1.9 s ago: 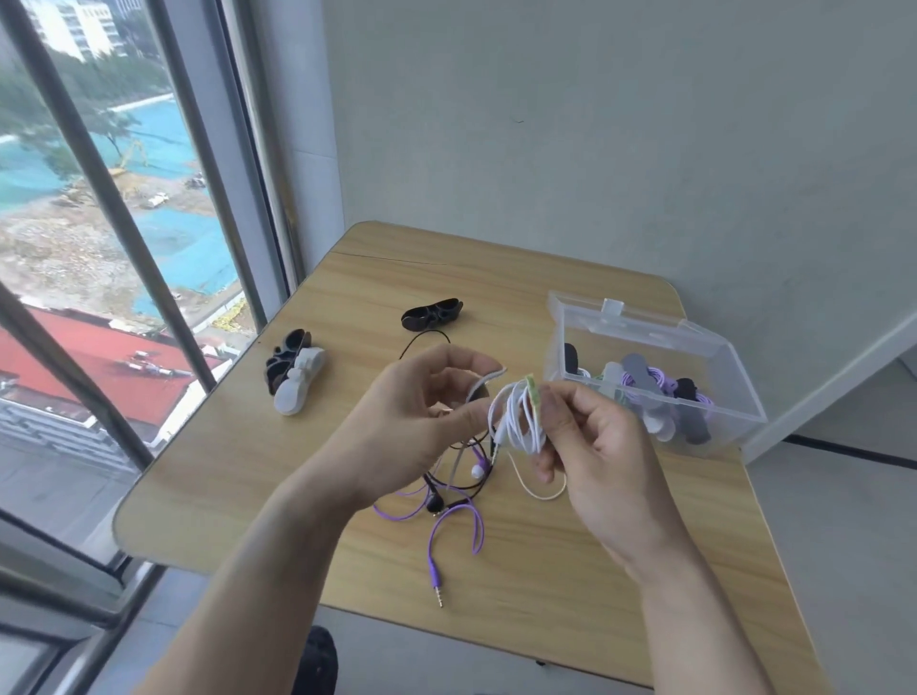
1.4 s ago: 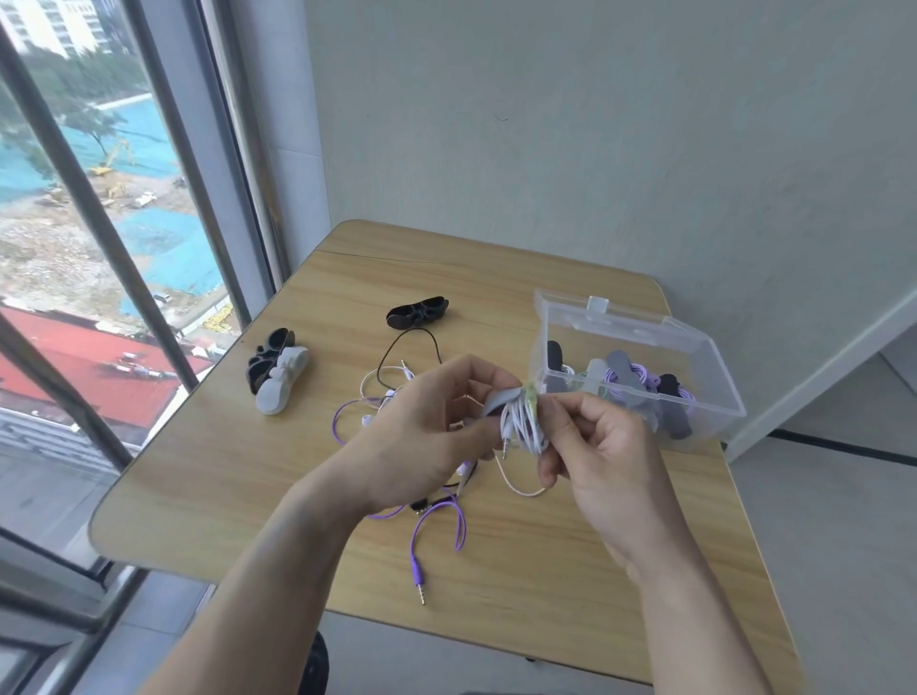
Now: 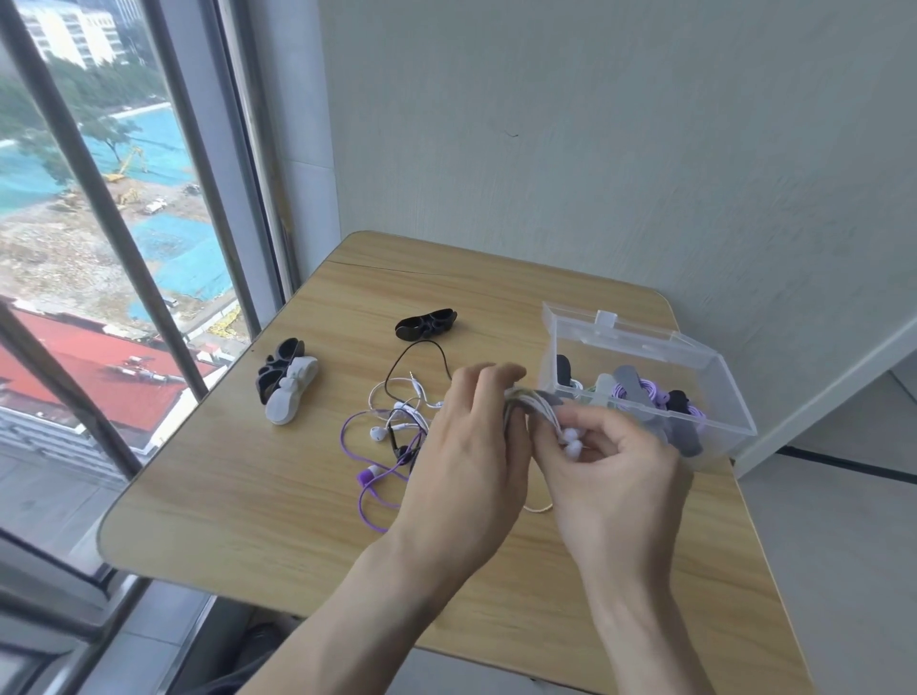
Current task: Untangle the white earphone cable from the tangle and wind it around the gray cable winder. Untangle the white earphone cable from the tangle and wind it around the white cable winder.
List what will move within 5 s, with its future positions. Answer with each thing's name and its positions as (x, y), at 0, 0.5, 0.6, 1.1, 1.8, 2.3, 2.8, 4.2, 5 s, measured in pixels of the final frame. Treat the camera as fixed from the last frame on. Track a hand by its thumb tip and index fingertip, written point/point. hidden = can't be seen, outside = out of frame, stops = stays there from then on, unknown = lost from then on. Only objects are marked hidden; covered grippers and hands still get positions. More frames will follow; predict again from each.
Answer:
gray cable winder: (516, 407) (494, 412) (496, 413) (509, 397) (502, 375) (624, 350) (595, 387) (604, 385) (604, 385)
white earphones with greenish band: (542, 413) (515, 408) (522, 408) (517, 412) (508, 381) (620, 355) (608, 385) (622, 385) (622, 385)
white earphones: (401, 403) (401, 403) (401, 403) (401, 403) (401, 403) (401, 403) (401, 403) (471, 431) (607, 479)
purple earphones: (372, 473) (372, 473) (372, 473) (372, 473) (372, 473) (372, 473) (372, 473) (460, 481) (516, 530)
black earphones: (407, 413) (407, 413) (407, 413) (407, 413) (407, 413) (407, 413) (407, 413) (459, 415) (512, 457)
left hand: (517, 404)/(521, 372) (502, 402)/(506, 392) (512, 405)/(514, 398) (494, 378)/(508, 379) (482, 384)/(503, 378) (579, 460)/(571, 393) (575, 464)/(573, 422) (427, 375)/(420, 387) (492, 415)/(486, 370)
right hand: (533, 415)/(545, 415) (524, 420)/(537, 419) (537, 416)/(547, 412) (537, 412)/(526, 415) (514, 410)/(499, 405) (643, 354)/(639, 354) (606, 367)/(614, 394) (512, 476)/(530, 456) (627, 432)/(624, 446)

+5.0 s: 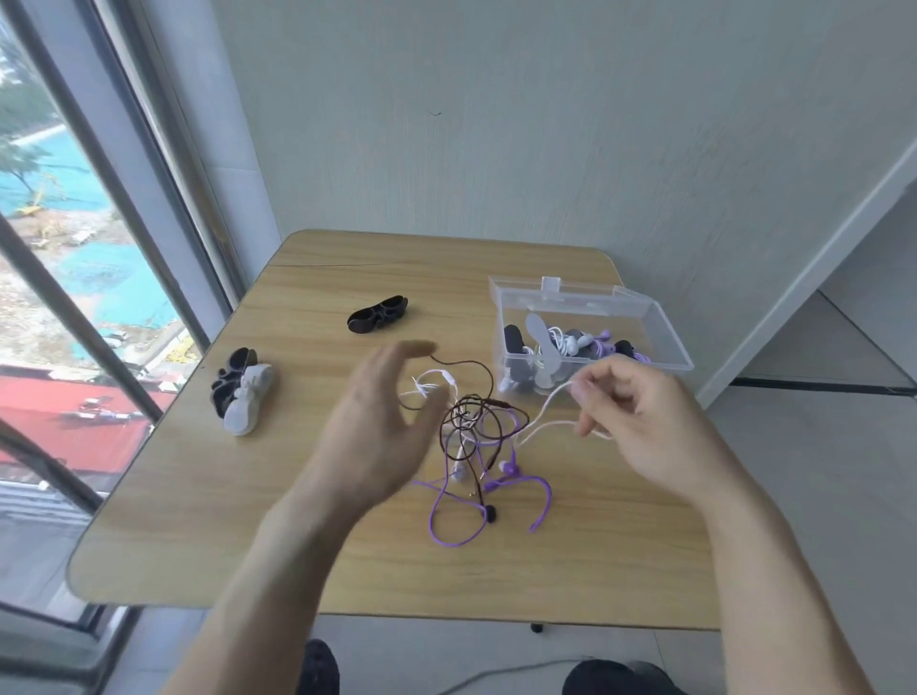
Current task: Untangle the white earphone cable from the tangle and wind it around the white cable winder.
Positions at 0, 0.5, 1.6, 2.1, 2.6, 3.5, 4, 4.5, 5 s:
white earphones: (527, 421) (549, 413) (532, 431) (556, 376) (578, 379) (608, 400) (671, 407) (590, 395) (545, 423)
purple earphones: (483, 492) (449, 498) (443, 524) (439, 510) (445, 526) stops
black earphones: (470, 426) (436, 373) (421, 522) (447, 449) (412, 461) (426, 481) stops
left hand: (445, 389)/(434, 347) (470, 421)/(467, 426) (497, 408)/(497, 398) (479, 391)/(488, 395) (411, 368)/(426, 393) (453, 382)/(438, 330) (508, 421)/(504, 441) (462, 365)/(485, 359) (493, 390)/(489, 347)
right hand: (573, 384)/(571, 398) (627, 388)/(626, 389) (497, 403)/(491, 413) (585, 339)/(560, 358) (648, 340)/(633, 349) (657, 340)/(637, 355) (763, 328)/(759, 347) (634, 399)/(640, 373) (569, 444)/(529, 389)

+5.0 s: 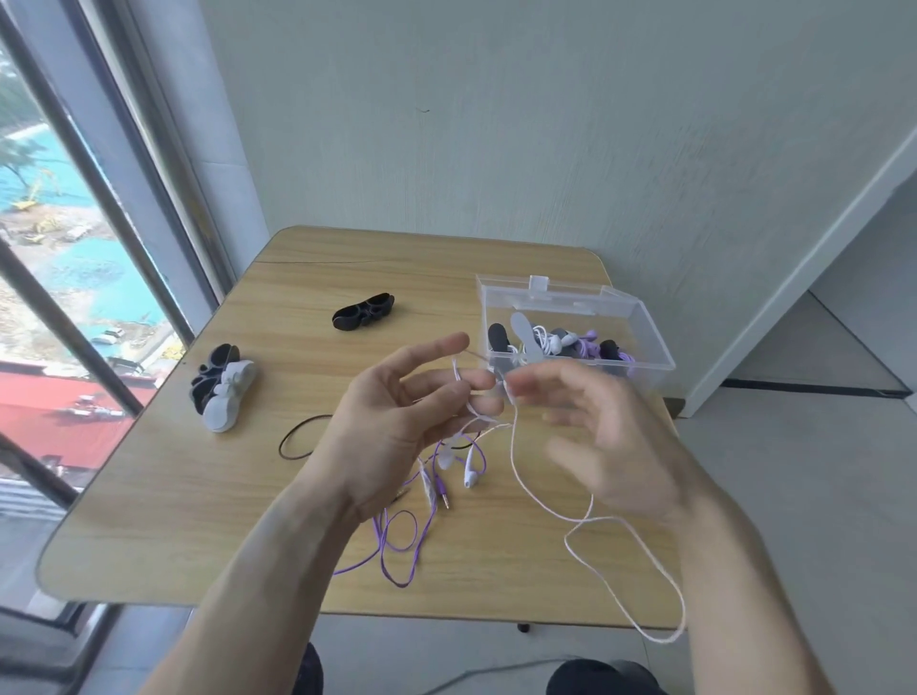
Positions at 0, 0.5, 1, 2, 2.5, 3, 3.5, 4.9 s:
white earphones: (504, 420) (483, 425) (487, 434) (492, 423) (471, 398) (471, 393) (531, 397) (508, 468)
left hand: (468, 387)/(467, 344) (417, 360)/(409, 339) (464, 388)/(455, 360) (465, 393)/(466, 412) (392, 349)/(416, 366) (347, 329)/(334, 351) (432, 398)/(430, 426) (492, 454)/(492, 441)
right hand: (544, 443)/(506, 387) (505, 388)/(500, 403) (515, 384)/(503, 400) (503, 395)/(503, 397) (508, 383)/(497, 359) (569, 363)/(560, 347) (638, 322)/(645, 307) (531, 427)/(527, 418)

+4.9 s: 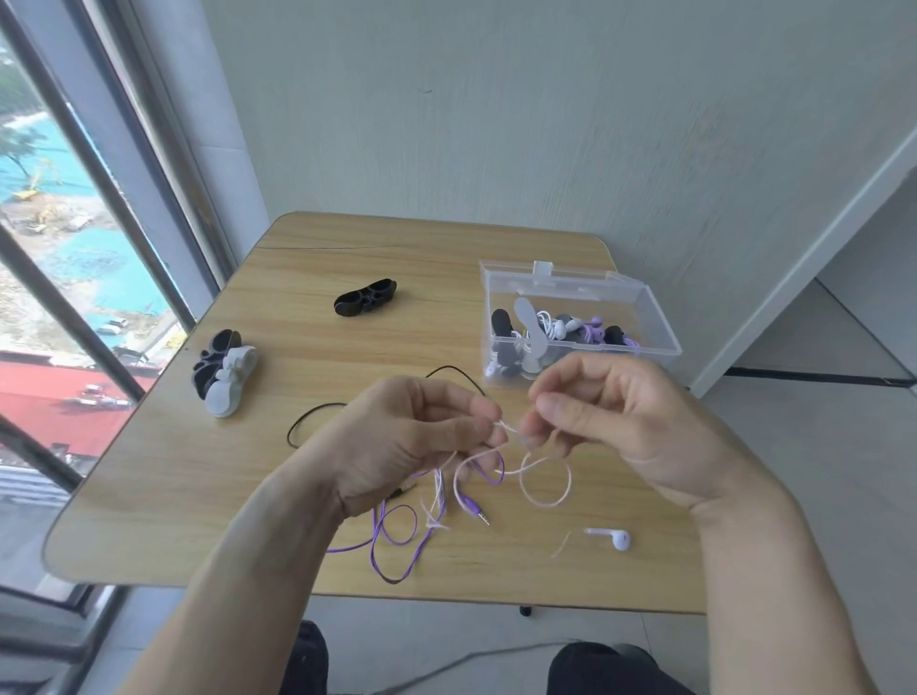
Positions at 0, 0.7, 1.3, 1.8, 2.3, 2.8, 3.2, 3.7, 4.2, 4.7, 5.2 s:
white earphones: (512, 451) (509, 413) (512, 354) (538, 391) (553, 412) (508, 420) (510, 437) (508, 430) (512, 437) (461, 462) (493, 433)
left hand: (496, 438)/(496, 425) (469, 401)/(483, 417) (344, 321)/(360, 346) (532, 400)/(536, 384) (537, 432)/(524, 481) (402, 364)/(384, 391) (452, 372)/(469, 400) (480, 432)/(480, 488) (441, 354)/(464, 376) (424, 357)/(448, 349) (470, 388)/(478, 403)
right hand: (535, 410)/(531, 402) (519, 376)/(519, 381) (632, 358)/(622, 382) (576, 334)/(582, 344) (606, 325)/(584, 305) (719, 334)/(690, 324) (563, 350)/(572, 340) (531, 363)/(533, 373) (576, 380)/(587, 400) (463, 507)/(473, 516) (526, 364)/(530, 397)

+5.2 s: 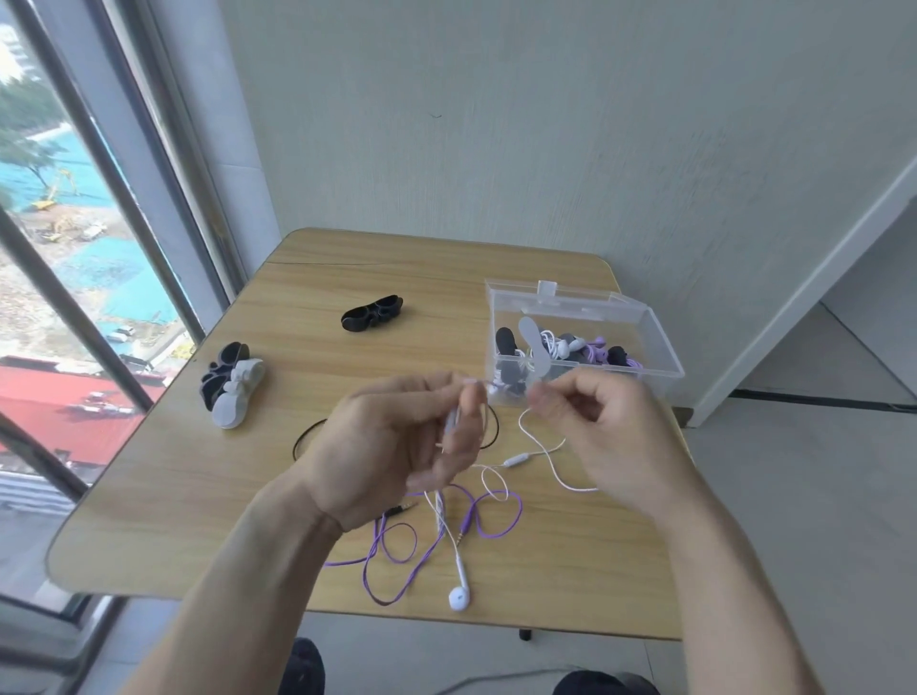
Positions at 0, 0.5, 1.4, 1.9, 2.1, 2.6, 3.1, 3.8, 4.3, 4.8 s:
white earphones: (496, 451) (492, 436) (500, 460) (450, 444) (495, 436) (472, 427) (531, 459) (486, 397) (480, 413) (515, 403)
left hand: (474, 406)/(482, 421) (475, 441)/(490, 462) (485, 433)/(473, 462) (446, 376)/(471, 397) (479, 424)/(490, 467) (413, 351)/(445, 342) (516, 412)/(487, 480) (446, 357)/(407, 399) (450, 380)/(458, 404) (452, 386)/(397, 432)
right hand: (529, 383)/(533, 416) (522, 379)/(518, 423) (552, 382)/(563, 442) (447, 471)/(462, 509) (525, 411)/(525, 445) (499, 467)/(526, 518) (547, 402)/(548, 447) (583, 355)/(572, 351) (508, 420)/(510, 464) (589, 366)/(586, 381)

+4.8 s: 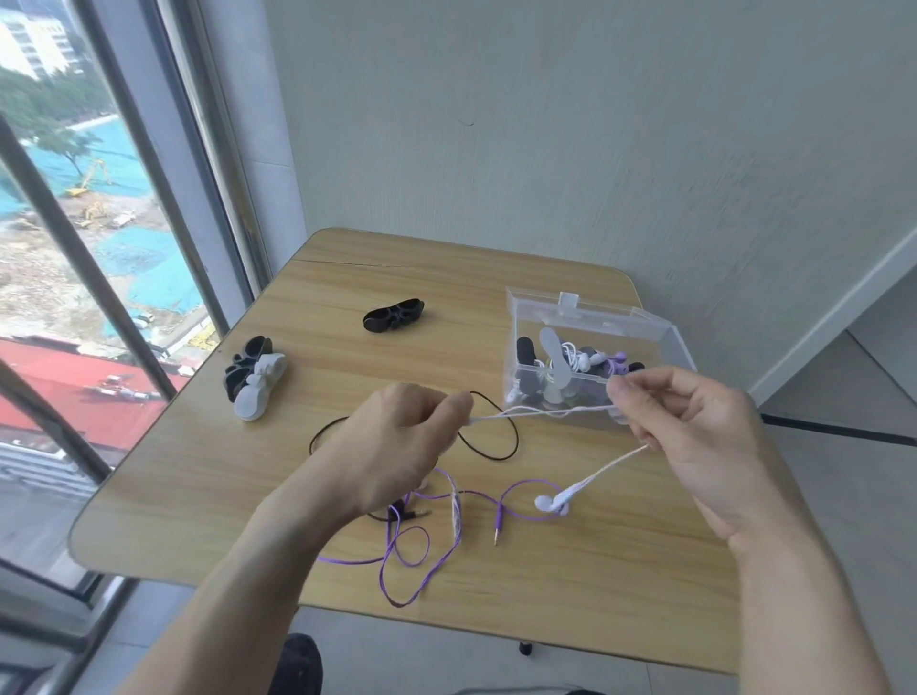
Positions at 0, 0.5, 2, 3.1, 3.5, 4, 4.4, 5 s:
white earphones: (537, 414) (556, 404) (539, 401) (459, 383) (449, 391) (469, 385) (498, 392) (493, 413)
left hand: (475, 393)/(417, 435) (488, 382)/(445, 436) (511, 404)/(521, 450) (425, 346)/(446, 347) (443, 352)/(460, 356) (462, 354)/(485, 387) (510, 407)/(498, 434) (475, 374)/(477, 441)
right hand: (615, 381)/(609, 397) (602, 387)/(582, 417) (589, 370)/(566, 405) (536, 477)/(550, 516) (526, 546)/(519, 575) (536, 426)/(542, 476) (500, 445)/(518, 497) (479, 412)/(468, 403)

